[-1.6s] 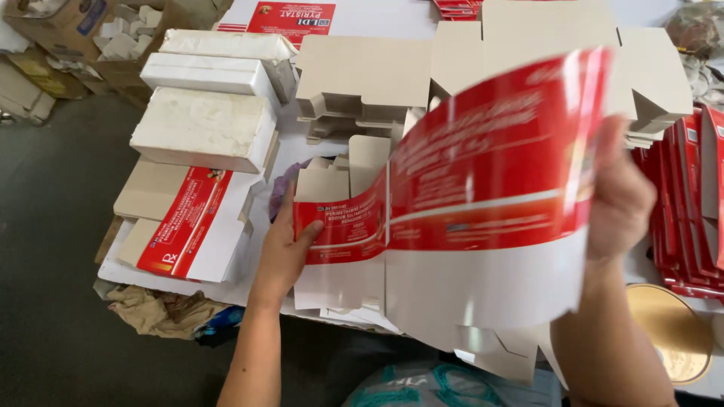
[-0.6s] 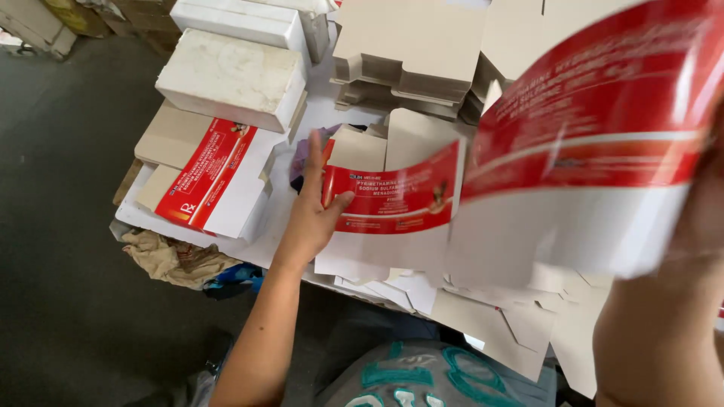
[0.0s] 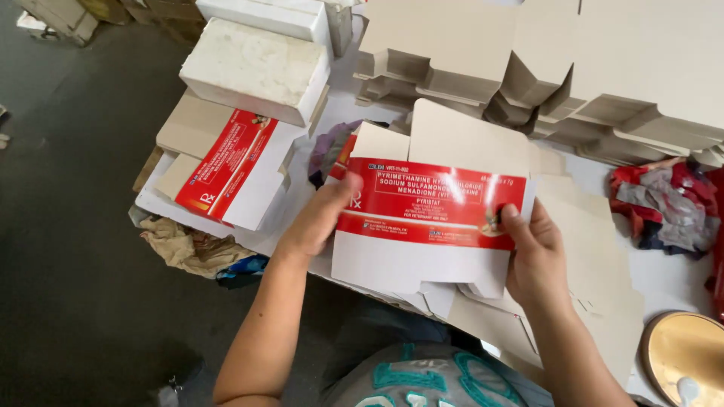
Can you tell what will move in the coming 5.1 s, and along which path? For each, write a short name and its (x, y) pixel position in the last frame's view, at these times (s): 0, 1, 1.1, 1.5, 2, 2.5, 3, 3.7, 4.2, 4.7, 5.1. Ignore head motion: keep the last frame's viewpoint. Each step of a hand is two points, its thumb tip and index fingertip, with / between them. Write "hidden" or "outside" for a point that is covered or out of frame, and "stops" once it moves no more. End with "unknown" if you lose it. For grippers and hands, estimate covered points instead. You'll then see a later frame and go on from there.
red and white carton blank: (436, 209) (478, 260) (477, 261) (468, 250) (449, 285) (448, 271) (479, 259) (477, 295) hidden hidden hidden
stack of flat carton blanks: (475, 232) (479, 246) (477, 243) (458, 242) (457, 262) (461, 238) (488, 214) (509, 229) (501, 286) (480, 274) (474, 264)
left hand: (338, 176)/(374, 196) (376, 241)/(329, 174) (376, 255)/(325, 186) (353, 230)/(357, 210) (345, 263)/(346, 256) (334, 285)/(335, 255) (329, 295)/(327, 265) (307, 177)/(345, 175) (309, 160)/(346, 183) (312, 155)/(344, 179) (305, 224)/(347, 223)
right hand: (512, 209)/(503, 191) (578, 262)/(635, 245) (586, 252)/(635, 242) (569, 267)/(593, 268) (569, 302)/(610, 293) (579, 290)/(604, 272) (624, 289)/(641, 252) (615, 337)/(667, 281) (588, 323)/(634, 276) (563, 313)/(602, 280) (604, 282)/(617, 278)

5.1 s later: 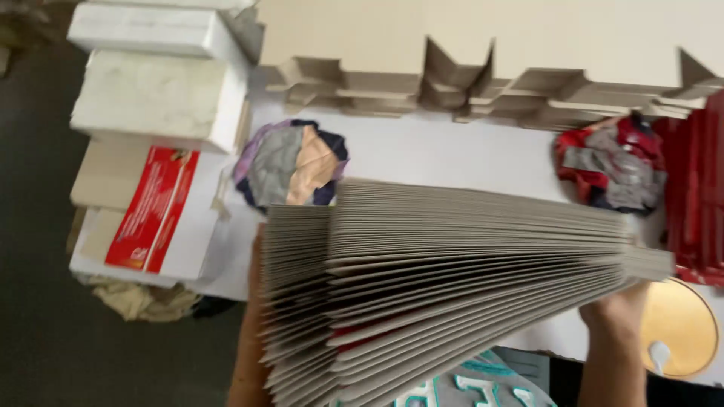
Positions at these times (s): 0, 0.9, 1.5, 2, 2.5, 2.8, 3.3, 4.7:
red and white carton blank: hidden hidden hidden hidden hidden hidden (482, 287) (470, 270)
stack of flat carton blanks: (441, 271) (417, 331) (453, 299) (492, 260) (485, 277) (476, 238) (471, 261) (468, 243)
left hand: (262, 249)/(310, 235) outside/(295, 275) (367, 373)/(300, 264) (363, 350)/(321, 255) (352, 341)/(290, 232) (340, 325)/(292, 215) (341, 307)/(316, 218) (330, 297)/(317, 199)

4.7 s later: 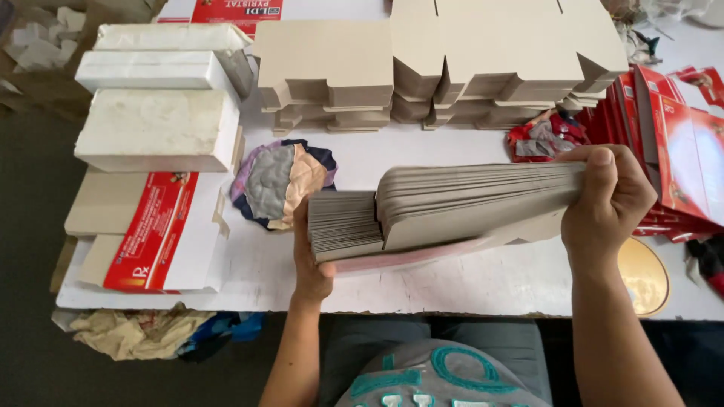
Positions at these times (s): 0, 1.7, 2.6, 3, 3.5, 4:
red and white carton blank: (452, 232) outside (436, 16) (432, 24) (431, 28) outside
stack of flat carton blanks: (447, 209) outside (439, 33) (434, 42) (433, 44) (425, 15)
left hand: (334, 275)/(311, 197) outside/(292, 31) outside/(323, 5) outside (349, 3)/(345, 2) unknown
right hand: (605, 154)/(570, 166) outside (420, 88)/(425, 13) (431, 87)/(433, 25) (436, 96)/(431, 35) (425, 97)/(424, 23)

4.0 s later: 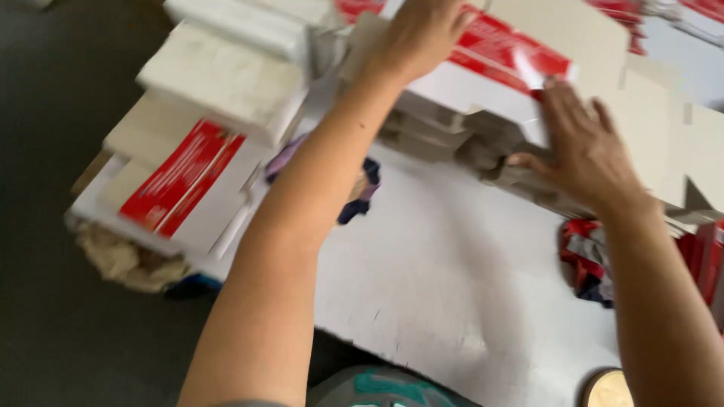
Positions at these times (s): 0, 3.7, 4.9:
red and white carton blank: (543, 62) (558, 66) (437, 286)
right hand: (505, 168)/(535, 94) (392, 320)/(388, 308) (449, 319)/(461, 288)

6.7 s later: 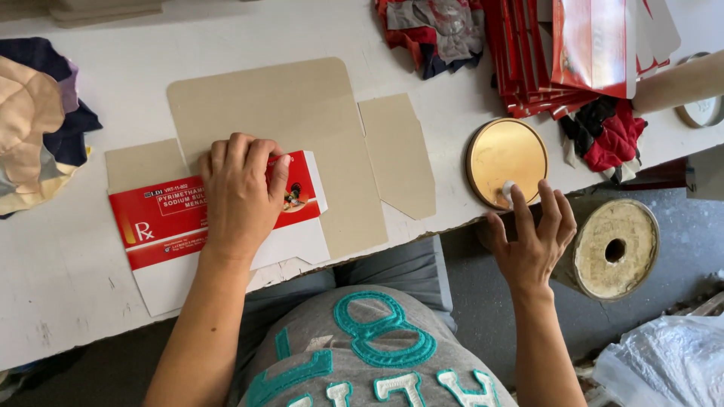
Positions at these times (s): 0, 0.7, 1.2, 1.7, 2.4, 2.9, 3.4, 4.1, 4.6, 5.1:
red and white carton blank: (271, 187) (295, 180) (295, 177) (295, 180) (298, 177) (301, 177) (300, 176) (278, 173) (278, 166) (280, 167)
left hand: (289, 158)/(275, 157) (305, 159)/(293, 153) (308, 159)/(296, 152) (308, 162)/(296, 155) (308, 158)/(295, 152) (305, 157)/(294, 152) (300, 157)/(292, 150) (274, 162)/(258, 149) (267, 178)/(233, 156) (271, 182)/(236, 156)
right hand: (489, 213)/(513, 190) (346, 207)/(347, 164) (322, 197)/(318, 152) (342, 248)/(335, 208) (348, 248)/(344, 212) (426, 192)/(457, 153) (443, 181)/(463, 145) (335, 170)/(324, 130) (306, 210)/(324, 123) (307, 219)/(325, 124)

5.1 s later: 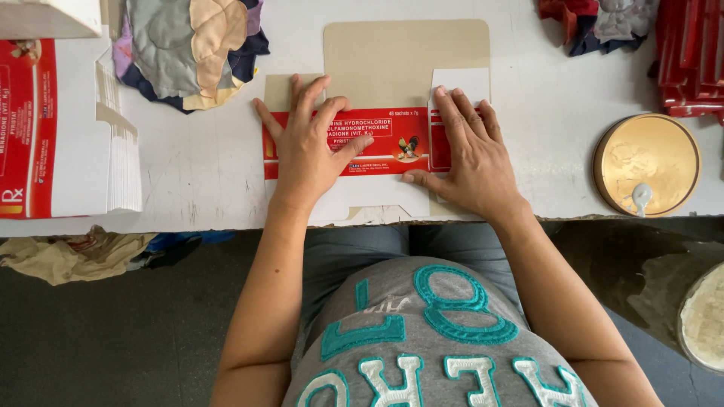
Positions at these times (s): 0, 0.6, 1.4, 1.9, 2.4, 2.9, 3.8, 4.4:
right hand: (400, 186)/(443, 93) (404, 176)/(440, 94) (406, 169)/(440, 92) (406, 171)/(439, 95) (406, 169)/(437, 96) (408, 165)/(440, 91) (409, 169)/(440, 96) (434, 147)/(444, 97)

